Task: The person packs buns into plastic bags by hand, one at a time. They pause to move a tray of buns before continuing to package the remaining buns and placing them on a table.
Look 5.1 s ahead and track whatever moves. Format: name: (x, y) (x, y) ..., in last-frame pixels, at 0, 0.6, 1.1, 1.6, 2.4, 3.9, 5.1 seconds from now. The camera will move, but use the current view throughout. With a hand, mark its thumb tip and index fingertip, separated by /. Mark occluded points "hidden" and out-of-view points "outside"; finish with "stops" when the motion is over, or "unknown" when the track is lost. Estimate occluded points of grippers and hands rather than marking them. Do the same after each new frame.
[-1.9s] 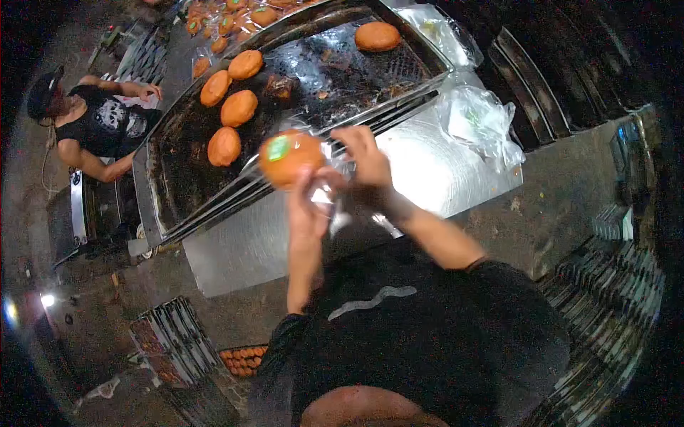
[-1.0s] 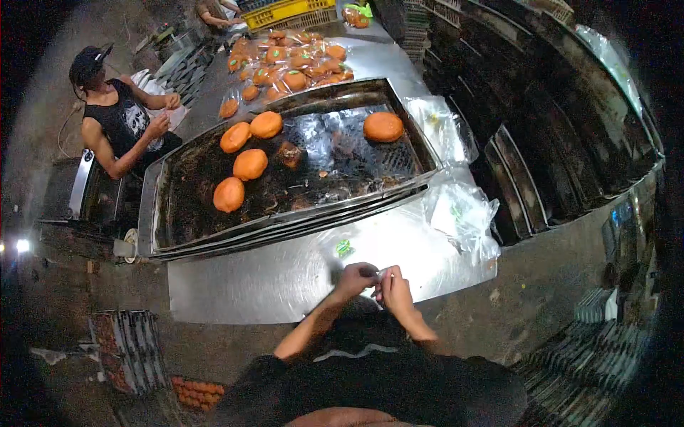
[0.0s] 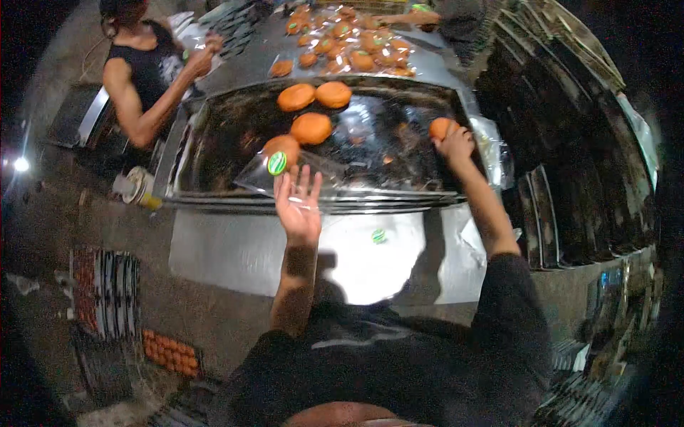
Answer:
round golden bun: (442, 129) (330, 190) hidden hidden hidden hidden hidden
clear plastic bag with green label: (291, 175) (320, 183) hidden hidden hidden hidden hidden
round golden bun: (281, 149) (281, 149) (281, 149) (281, 149) (247, 168) hidden hidden
clear plastic bag with green label: (379, 243) (379, 243) (380, 249) (396, 258) (174, 227) hidden hidden
round golden bun: (311, 128) (311, 128) (311, 128) (311, 128) (311, 128) (311, 128) (271, 206)
clear plastic bag with green label: hidden hidden hidden hidden hidden (384, 251) (262, 204)
left hand: (284, 177)/(283, 167) (327, 212)/(343, 187) (395, 276)/(394, 274) (417, 267)/(414, 265) (168, 233)/(173, 225) (400, 261)/(399, 257) (259, 216)/(275, 197)
right hand: (436, 141)/(456, 122) (335, 221)/(351, 188) (404, 144)/(422, 113) (414, 286)/(411, 275) (249, 184)/(242, 159) (399, 271)/(396, 260) (268, 231)/(279, 203)

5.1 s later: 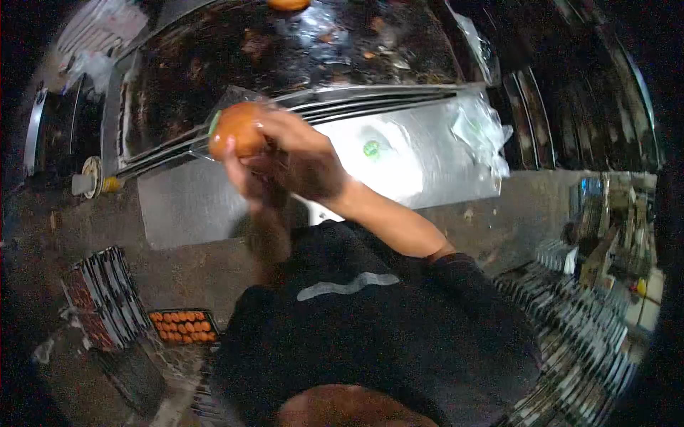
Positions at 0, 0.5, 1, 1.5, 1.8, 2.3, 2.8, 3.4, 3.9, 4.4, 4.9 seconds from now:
round golden bun: (289, 3) (289, 3) (289, 3) (289, 3) (289, 3) (148, 128) (159, 138) hidden hidden hidden hidden
clear plastic bag with green label: (372, 155) (372, 155) (376, 155) (395, 64) (177, 151) (128, 236) (173, 133) hidden hidden hidden hidden
left hand: (234, 145)/(248, 117) (379, 190)/(373, 174) (400, 173)/(396, 166) (387, 144)/(384, 128) (167, 157)/(173, 152) (126, 254)/(127, 242) (165, 147)/(175, 126) (224, 288)/(218, 285) (341, 330)/(344, 325) (249, 375)/(249, 368) (251, 348)/(256, 344)
right hand: (253, 161)/(261, 118) (380, 52)/(382, 24) (405, 183)/(396, 175) (429, 90)/(401, 77) (232, 104)/(231, 79) (162, 135)/(142, 122) (193, 144)/(198, 121) (210, 222)/(201, 206) (210, 328)/(204, 322) (205, 285)/(206, 279) (148, 281)/(149, 275)

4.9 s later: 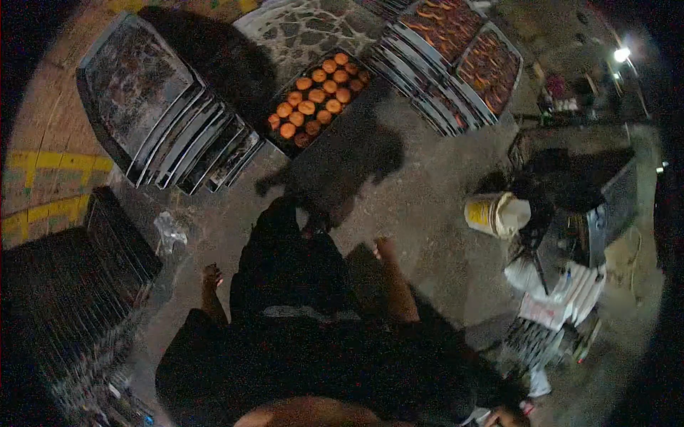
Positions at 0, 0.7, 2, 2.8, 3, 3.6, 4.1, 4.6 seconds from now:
metal baking tray of buns: (317, 100) (317, 100) (343, 128) (439, 204) (470, 298) outside outside outside
round golden bun: hidden (324, 113) (344, 140) (377, 217) (404, 286) outside hidden hidden
round golden bun: hidden (333, 102) (360, 125) (407, 249) (419, 323) outside hidden hidden
round golden bun: hidden (317, 92) (343, 108) (444, 211) (479, 301) outside hidden hidden
left hand: (213, 264)/(214, 263) (277, 170)/(269, 175) (269, 167)/(271, 169) (300, 90)/(300, 88) (360, 117)/(366, 109) outside/(432, 426) (371, 227)/(366, 221) (274, 190)/(273, 193)
right hand: (375, 240)/(377, 243) (377, 140)/(375, 144) (378, 129)/(379, 132) (404, 293)/(401, 292) (400, 370)/(398, 368) outside outside (383, 270)/(384, 272)

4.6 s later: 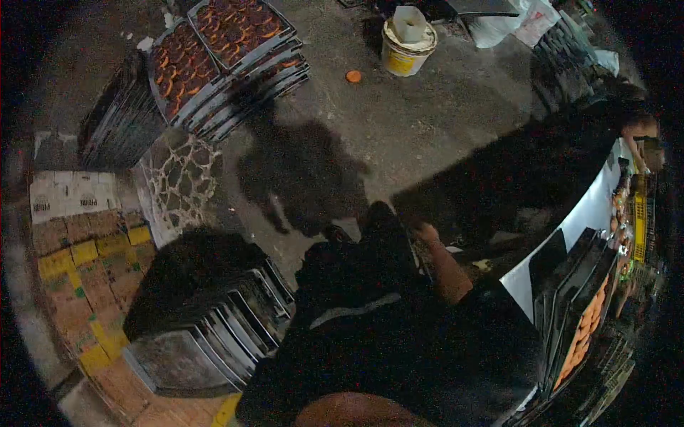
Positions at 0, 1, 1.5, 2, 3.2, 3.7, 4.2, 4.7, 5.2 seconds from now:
round golden bun: (354, 76) (353, 76) (359, 77) (420, 49) (562, 385) hidden hidden hidden hidden
left hand: (296, 299)/(300, 298) (310, 97)/(312, 101) (311, 87)/(314, 91) (266, 79)/(269, 85) (395, 191)/(388, 191) (458, 255)/(450, 256) (471, 371)/(466, 363) (505, 398)/(504, 393) (512, 393)/(513, 390)
right hand: (410, 228)/(415, 225) (343, 66)/(346, 68) (344, 73)/(346, 76) (423, 34)/(416, 36) (536, 395)/(537, 393) (342, 347)/(337, 345) (429, 393)/(426, 391) (507, 403)/(508, 401) (504, 408)/(505, 406)

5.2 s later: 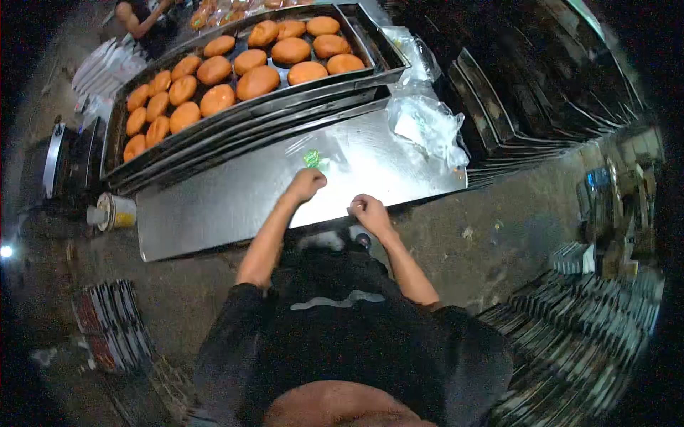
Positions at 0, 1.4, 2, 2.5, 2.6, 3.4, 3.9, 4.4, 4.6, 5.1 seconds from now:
round golden bun: (185, 117) (164, 115) (186, 130) hidden hidden hidden hidden hidden hidden hidden
clear plastic bag with green label: (315, 164) (117, 194) (197, 131) hidden hidden hidden hidden hidden hidden hidden
round golden bun: (218, 99) (218, 99) (218, 99) (218, 99) (218, 99) (218, 99) (218, 99) (218, 99) (218, 99) (197, 104)
clear plastic bag with green label: hidden hidden (303, 158) (303, 158) (303, 158) (303, 158) (300, 159) (291, 154) (234, 93) (114, 202)
left hand: (325, 182)/(323, 180) (106, 208)/(108, 199) (228, 158)/(234, 141) (317, 181)/(317, 181) (314, 174)/(315, 174) (331, 172)/(329, 164) (305, 173)/(306, 173) (299, 174)/(299, 171) (241, 154)/(236, 137) (110, 200)/(108, 196)
right hand: (350, 203)/(354, 197) (164, 134)/(171, 112) (200, 107)/(205, 97) (317, 188)/(322, 191) (322, 198)/(325, 199) (360, 219)/(364, 217) (316, 199)/(316, 188) (310, 179)/(311, 170) (263, 109)/(248, 102) (191, 110)/(203, 88)

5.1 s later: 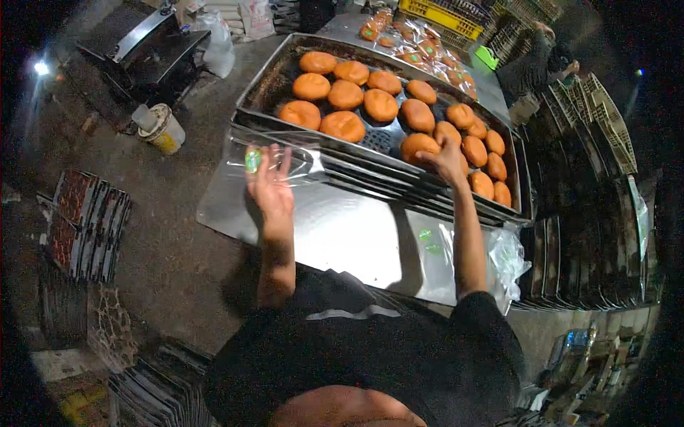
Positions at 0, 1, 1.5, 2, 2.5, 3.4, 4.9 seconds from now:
round golden bun: (420, 149) (416, 199) (493, 155) hidden hidden hidden hidden
clear plastic bag with green label: (273, 162) (425, 161) (496, 150) hidden hidden hidden hidden
round golden bun: (418, 115) (418, 115) (418, 115) (418, 115) (418, 115) (340, 153) (462, 104)
clear plastic bag with green label: (427, 240) (427, 240) (427, 240) (432, 245) (454, 214) (307, 122) (455, 110)
clear plastic bag with green label: hidden hidden hidden hidden hidden (434, 221) (449, 248)
left hand: (269, 155)/(265, 147) (415, 181)/(426, 167) (453, 267)/(454, 259) (444, 259)/(441, 259) (462, 246)/(462, 240) (308, 133)/(306, 116) (443, 263)/(441, 262)
right hand: (415, 151)/(433, 140) (433, 189)/(462, 182) (504, 147)/(507, 140) (445, 275)/(442, 274) (477, 228)/(468, 216) (349, 174)/(348, 145) (449, 271)/(446, 271)

